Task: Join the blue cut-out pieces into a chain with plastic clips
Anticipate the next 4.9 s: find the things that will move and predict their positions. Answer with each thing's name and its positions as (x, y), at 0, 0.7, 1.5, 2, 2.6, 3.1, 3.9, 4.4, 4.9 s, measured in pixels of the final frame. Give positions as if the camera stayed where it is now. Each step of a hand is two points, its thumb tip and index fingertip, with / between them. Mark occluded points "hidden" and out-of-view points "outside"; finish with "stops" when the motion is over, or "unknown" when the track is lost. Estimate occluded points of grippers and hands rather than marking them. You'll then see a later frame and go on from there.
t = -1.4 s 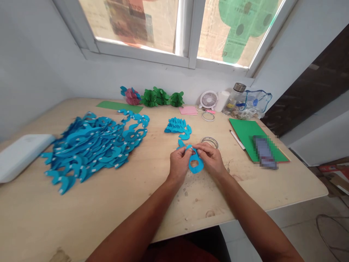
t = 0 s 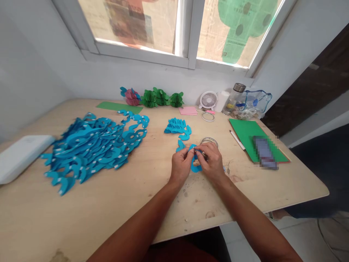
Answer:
left hand: (194, 151)/(195, 157) (194, 150)/(196, 157) (198, 153)/(200, 159) (199, 153)/(200, 160) (198, 152)/(201, 151) (198, 152)/(201, 155) (195, 152)/(197, 152) stops

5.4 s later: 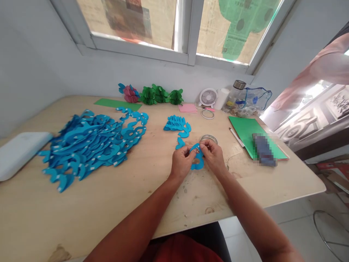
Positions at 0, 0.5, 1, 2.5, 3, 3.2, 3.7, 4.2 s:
blue curved paper cut-out piece: (197, 157) (192, 154) (193, 155) (193, 155) (193, 155) (193, 155) (189, 152) (193, 149)
left hand: (197, 150)/(198, 153) (194, 146)/(192, 150) (195, 146)/(193, 151) (194, 147)/(193, 151) (195, 147)/(194, 151) (195, 147)/(193, 151) (189, 145)/(189, 149) (196, 149)/(195, 150)
right hand: (201, 145)/(200, 148) (209, 147)/(205, 147) (205, 150)/(202, 151) (204, 150)/(203, 152) (207, 148)/(205, 150) (201, 147)/(203, 150) (193, 159)/(194, 162) (196, 151)/(197, 153)

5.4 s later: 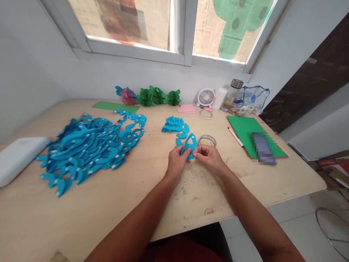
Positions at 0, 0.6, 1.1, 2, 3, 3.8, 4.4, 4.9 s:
right hand: (193, 154)/(194, 156) (194, 155)/(195, 156) (196, 153)/(197, 154) (196, 149)/(198, 150) (196, 148)/(199, 151) (195, 149)/(198, 152) (198, 147)/(199, 151) (195, 148)/(197, 153)

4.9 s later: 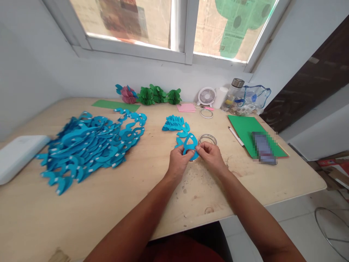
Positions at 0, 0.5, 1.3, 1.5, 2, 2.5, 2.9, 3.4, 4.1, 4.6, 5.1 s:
blue curved paper cut-out piece: (191, 146) (193, 146) (196, 145) (196, 145) (196, 148) (191, 155) (190, 156) (193, 151) (136, 134) (132, 136) hidden
left hand: (196, 151)/(194, 150) (196, 150)/(195, 149) (198, 149)/(196, 148) (190, 142)/(195, 146) (196, 149)/(194, 150) (191, 144)/(189, 150) (190, 144)/(188, 151) (195, 144)/(193, 148) (143, 139)/(139, 131) (151, 151)/(153, 148) (173, 159)/(173, 158)
right hand: (196, 147)/(197, 152) (197, 149)/(198, 152) (199, 145)/(202, 152) (200, 144)/(203, 151) (197, 146)/(203, 154) (190, 159)/(199, 162) (191, 160)/(197, 163) (195, 153)/(199, 158) (199, 147)/(200, 152) (202, 144)/(202, 149) (211, 143)/(210, 145)

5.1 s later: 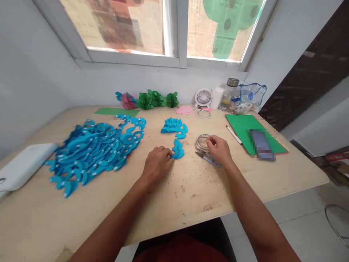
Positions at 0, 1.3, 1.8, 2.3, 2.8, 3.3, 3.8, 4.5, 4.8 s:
thin white tape roll: (204, 141) (204, 141) (191, 134) (190, 139) (196, 143) (196, 146) (199, 145) (192, 150) (190, 149)
small thread snips: (208, 158) (201, 155) (213, 145) (213, 145) (216, 144) (215, 144) (213, 145) (209, 146) (207, 146)
left hand: (171, 159)/(172, 158) (193, 149)/(196, 151) (189, 146)/(192, 146) (190, 148)/(186, 153) (196, 153)/(193, 159) (197, 157)/(195, 160) (196, 156)/(197, 158) (197, 152)/(198, 149) (194, 150)/(196, 146)
right hand: (208, 142)/(207, 145) (206, 154)/(205, 156) (212, 136)/(213, 138) (209, 135)/(206, 139) (206, 139)/(207, 140) (205, 140)/(205, 138) (202, 143)/(206, 143) (198, 146)/(201, 146) (197, 143)/(198, 143)

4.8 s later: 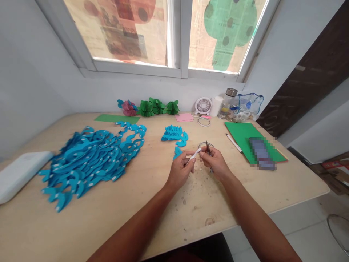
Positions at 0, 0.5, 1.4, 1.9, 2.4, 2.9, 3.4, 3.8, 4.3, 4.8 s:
small thread snips: (209, 155) (209, 155) (204, 159) (202, 158) (202, 158) (201, 156) stops
right hand: (199, 153)/(199, 152) (201, 151)/(197, 153) (200, 150)/(197, 161) (200, 151)/(197, 162) (199, 152)/(197, 162) (198, 154)/(199, 162) (197, 154)/(197, 161) (197, 154)/(198, 161) (195, 158)/(193, 157) (194, 158)/(197, 162)

